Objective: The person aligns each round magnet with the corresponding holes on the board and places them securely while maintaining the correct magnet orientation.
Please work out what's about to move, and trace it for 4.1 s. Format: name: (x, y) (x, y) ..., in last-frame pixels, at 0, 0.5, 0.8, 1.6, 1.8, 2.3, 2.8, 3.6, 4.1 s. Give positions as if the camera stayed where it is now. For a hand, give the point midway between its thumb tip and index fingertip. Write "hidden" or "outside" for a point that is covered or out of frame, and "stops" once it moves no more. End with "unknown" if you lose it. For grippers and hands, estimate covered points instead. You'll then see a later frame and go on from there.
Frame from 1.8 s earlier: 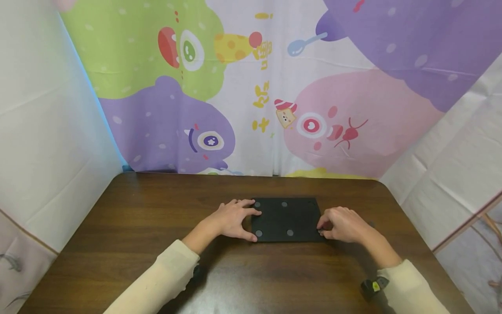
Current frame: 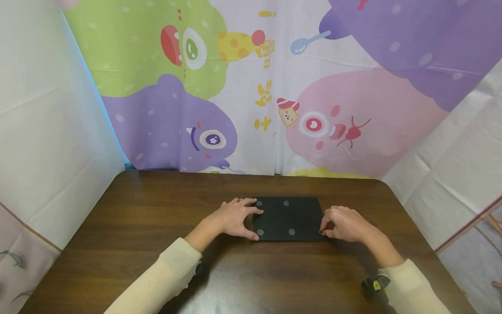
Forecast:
right hand: (316, 230) (313, 225) (312, 222) (313, 215) (314, 215) (317, 212) (321, 209) (332, 201) (339, 200)

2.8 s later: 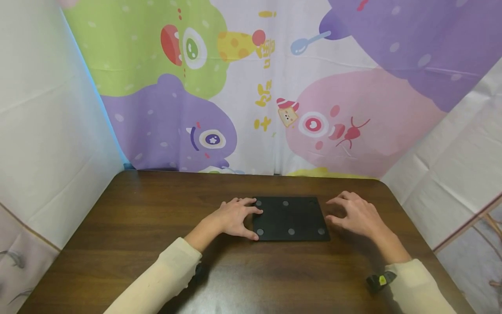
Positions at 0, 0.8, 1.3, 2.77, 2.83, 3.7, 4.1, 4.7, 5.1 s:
right hand: (321, 209) (331, 201) (338, 200) (356, 216) (356, 217) (361, 220) stops

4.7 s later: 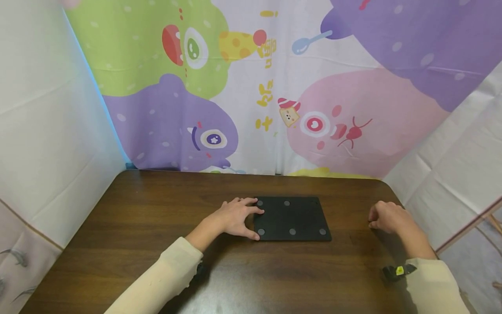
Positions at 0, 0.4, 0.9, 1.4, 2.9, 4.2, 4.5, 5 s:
small round gray magnet: (371, 223) (371, 223) (371, 222) (369, 216) (348, 209) (329, 205) (324, 204) (318, 202)
right hand: (363, 221) (363, 221) (362, 221) (361, 216) (341, 209) (322, 204) (318, 204) (312, 201)

